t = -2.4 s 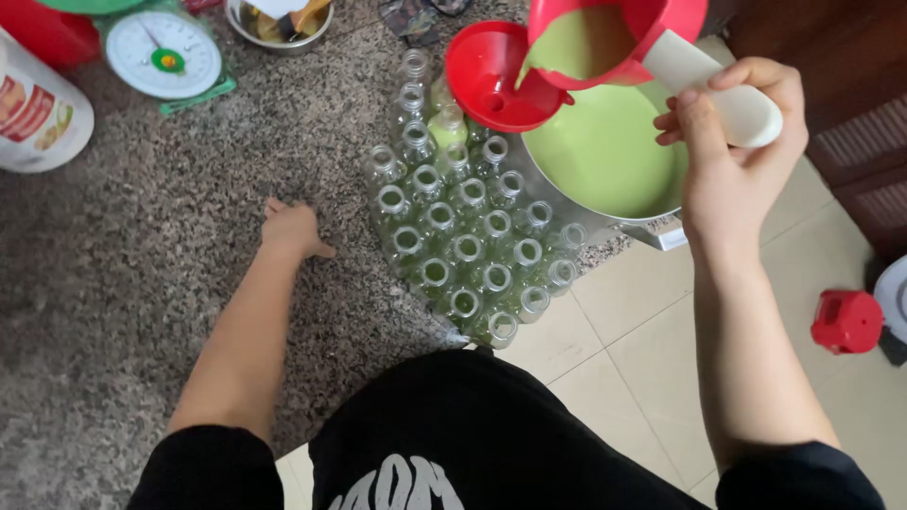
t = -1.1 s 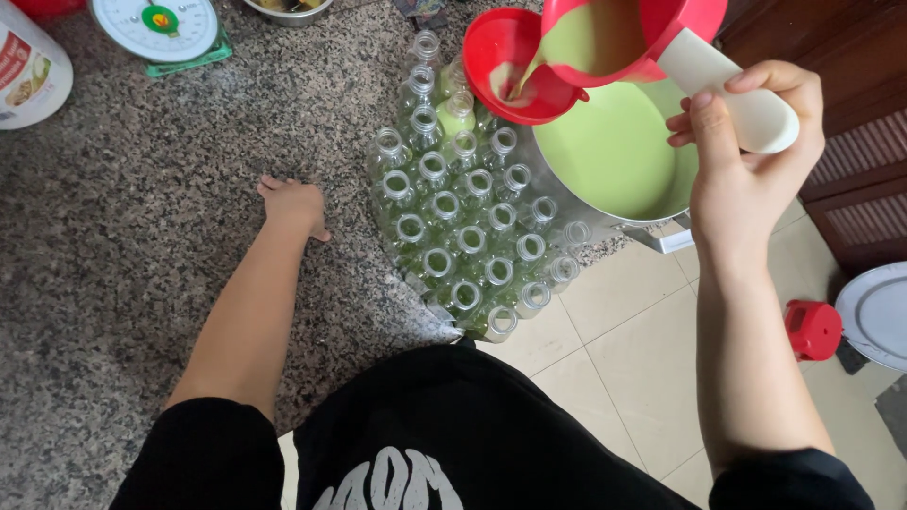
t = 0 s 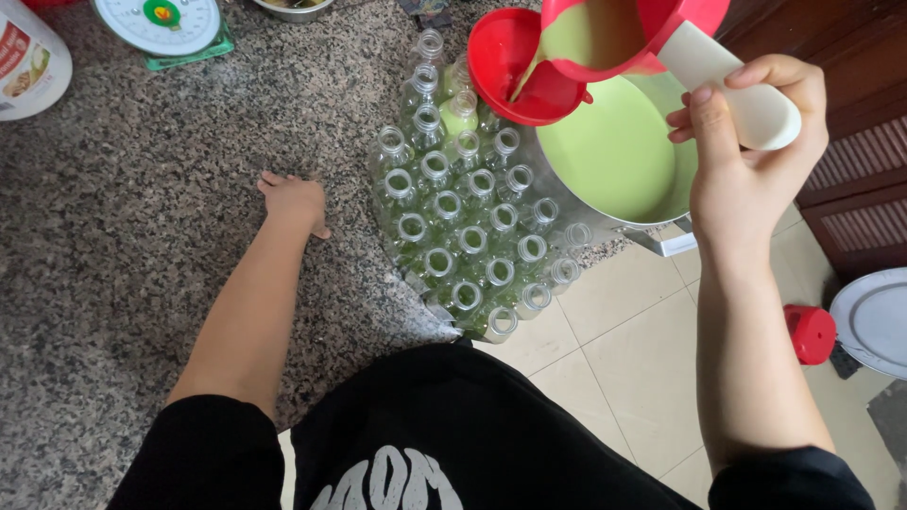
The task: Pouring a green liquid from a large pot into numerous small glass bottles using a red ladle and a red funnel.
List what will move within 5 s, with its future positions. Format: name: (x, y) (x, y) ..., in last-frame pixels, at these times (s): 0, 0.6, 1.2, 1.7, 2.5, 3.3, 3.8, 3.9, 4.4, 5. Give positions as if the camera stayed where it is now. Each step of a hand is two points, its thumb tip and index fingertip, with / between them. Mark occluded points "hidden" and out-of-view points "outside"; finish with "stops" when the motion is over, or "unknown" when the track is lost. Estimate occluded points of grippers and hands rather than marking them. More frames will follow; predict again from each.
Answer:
red ladle with white handle: (638, 28) (637, 27) (637, 26) (636, 26) (637, 24) (621, 27) (598, 37) (605, 39) (697, 101) (615, 140)
right hand: (705, 91)/(732, 90) (702, 89)/(731, 88) (697, 84)/(727, 89) (693, 85)/(720, 93) (689, 88)/(718, 97) (669, 99)/(695, 99) (637, 130)/(657, 127) (651, 125)/(676, 117) (716, 180)/(732, 177) (676, 192)/(690, 186)

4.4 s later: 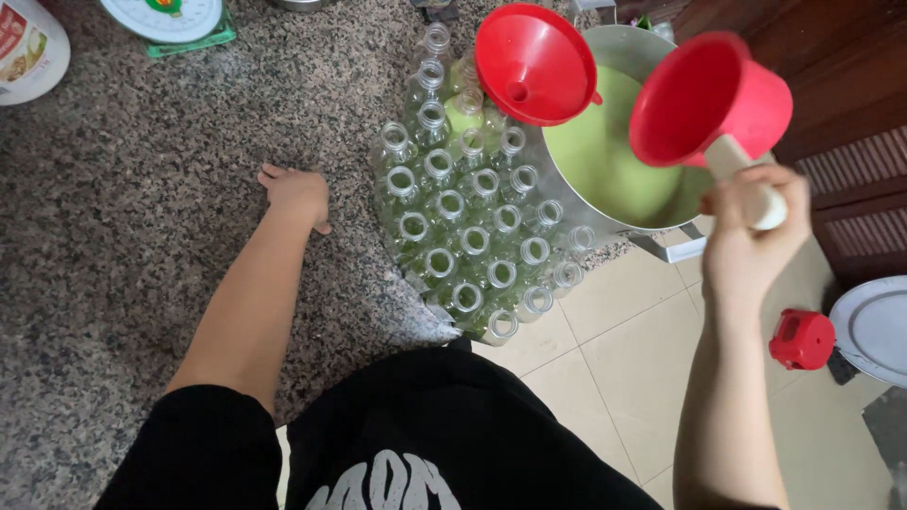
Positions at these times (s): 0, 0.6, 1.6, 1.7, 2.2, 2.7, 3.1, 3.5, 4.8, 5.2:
red ladle with white handle: (709, 106) (622, 143) (699, 26) (686, 27) (668, 23) (669, 20) (674, 18) (676, 16) (684, 13) (685, 11)
right hand: (725, 188)/(742, 185) (684, 199)/(698, 192) (799, 117)/(833, 119) (781, 117)/(817, 118) (766, 107)/(802, 108) stops

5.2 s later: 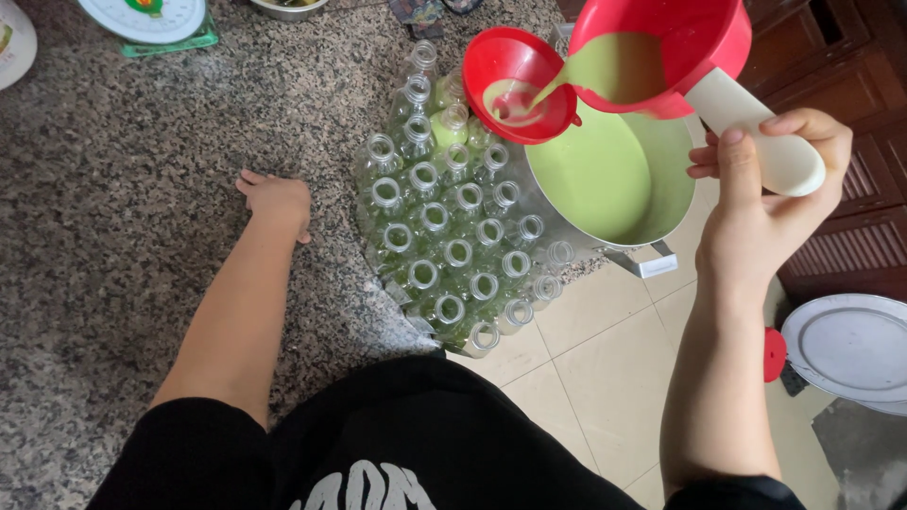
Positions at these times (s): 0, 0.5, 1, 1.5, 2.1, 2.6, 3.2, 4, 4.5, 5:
red ladle with white handle: (662, 47) (659, 44) (664, 42) (682, 60) (683, 147) (702, 165) (697, 158) (667, 101) (641, 82) (624, 82)
red funnel: (519, 85) (519, 85) (519, 85) (519, 85) (519, 85) (520, 62) (518, 51) (490, 117) stops
left hand: (298, 243)/(280, 195) (299, 242)/(275, 199) (298, 241)/(277, 201) (299, 243)/(280, 201) (436, 50)/(420, 58) (458, 56)/(462, 68) (448, 46)/(463, 60) (411, 81)/(420, 106) (314, 243)/(259, 177) (311, 257)/(259, 180)
right hand: (734, 133)/(768, 139) (729, 134)/(764, 139) (734, 133)/(766, 138) (790, 150)/(814, 154) (778, 233)/(794, 233) (783, 255)/(799, 260) (785, 250)/(801, 252) (741, 215)/(774, 219) (694, 187)/(724, 194) (681, 183)/(713, 190)

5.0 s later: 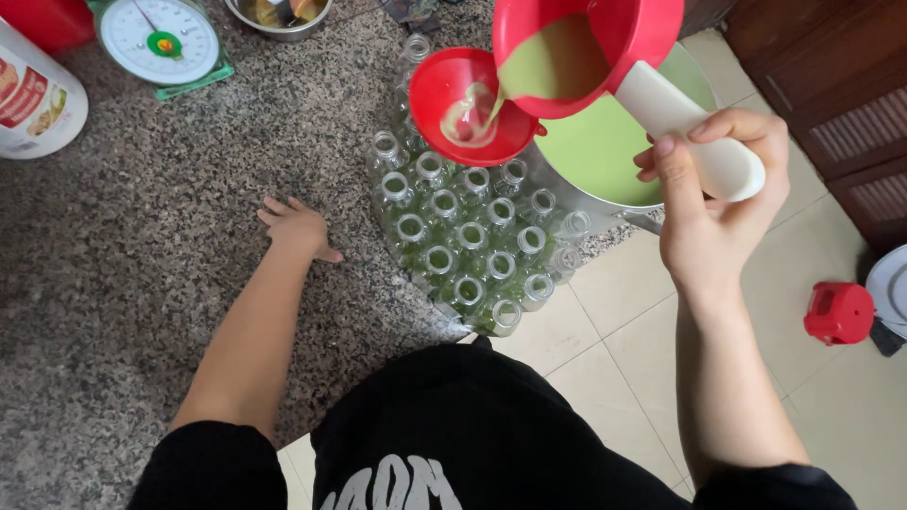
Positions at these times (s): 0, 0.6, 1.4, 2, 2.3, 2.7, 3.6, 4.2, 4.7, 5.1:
red ladle with white handle: (591, 45) (590, 45) (581, 46) (566, 48) (559, 50) (553, 50) (588, 43) (633, 128) (657, 89) (646, 39)
right hand: (666, 137)/(700, 140) (663, 136)/(698, 140) (650, 140)/(687, 143) (636, 148)/(671, 145) (629, 152)/(663, 148) (616, 160)/(648, 164) (667, 150)/(706, 143) (633, 174)/(641, 171) (769, 141)/(796, 136) (776, 113)/(813, 111)

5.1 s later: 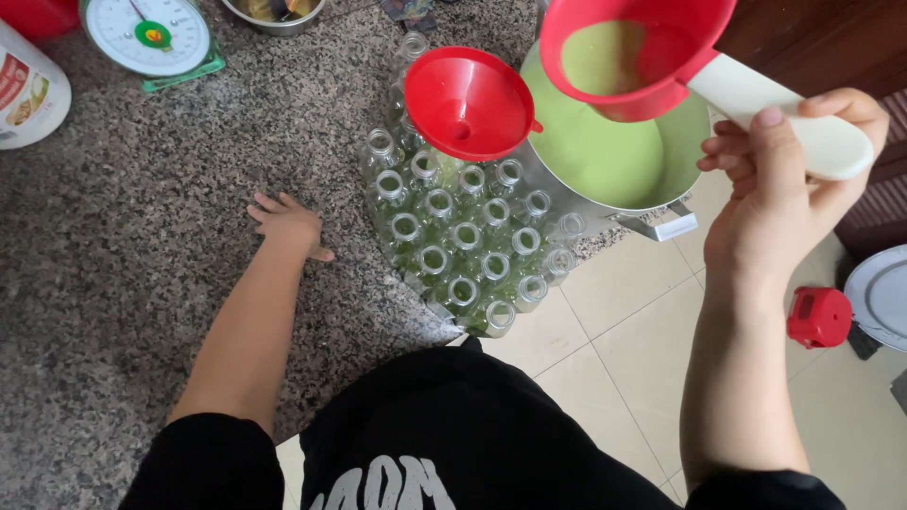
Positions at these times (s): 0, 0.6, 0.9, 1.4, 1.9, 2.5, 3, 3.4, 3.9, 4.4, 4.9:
red ladle with white handle: (643, 45) (587, 59) (587, 59) (587, 58) stops
right hand: (769, 122)/(805, 120) (693, 134)/(731, 135) (692, 134)/(730, 135) (690, 128)/(730, 133) (691, 127)/(731, 132) (690, 134)/(731, 134) (690, 134)/(731, 133) (683, 136)/(725, 135) (680, 130)/(721, 134) (677, 130)/(718, 134) (674, 131)/(714, 135)

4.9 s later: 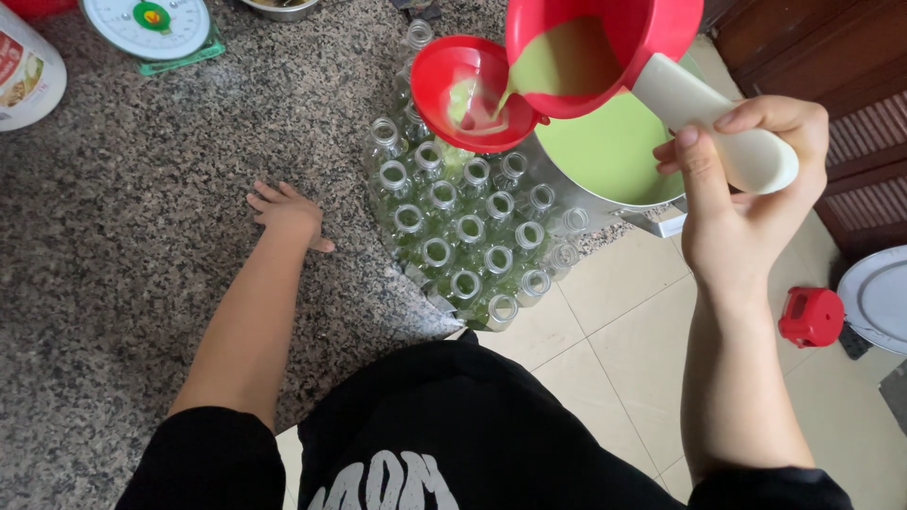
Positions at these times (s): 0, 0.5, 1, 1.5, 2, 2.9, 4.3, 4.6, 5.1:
red ladle with white handle: (605, 44) (599, 45) (600, 44) (669, 55) (701, 90) (732, 107) (651, 51) stops
red funnel: (473, 93) (473, 93) (473, 93) (473, 93) (487, 91) (546, 64) (536, 85) stops
left hand: (333, 247)/(280, 184) (333, 249)/(281, 185) (334, 247)/(282, 184) (320, 218)/(282, 192) (420, 59)/(419, 93) (454, 54)/(463, 87) (381, 98)/(362, 66) (288, 121)/(281, 116) (298, 163)/(289, 192)
right hand: (689, 127)/(730, 131) (681, 129)/(723, 137) (703, 128)/(745, 129) (820, 129)/(844, 132) (817, 177)/(845, 182) (834, 193)/(861, 201) (704, 143)/(742, 142) (703, 142)/(737, 151) (692, 139)/(728, 149)

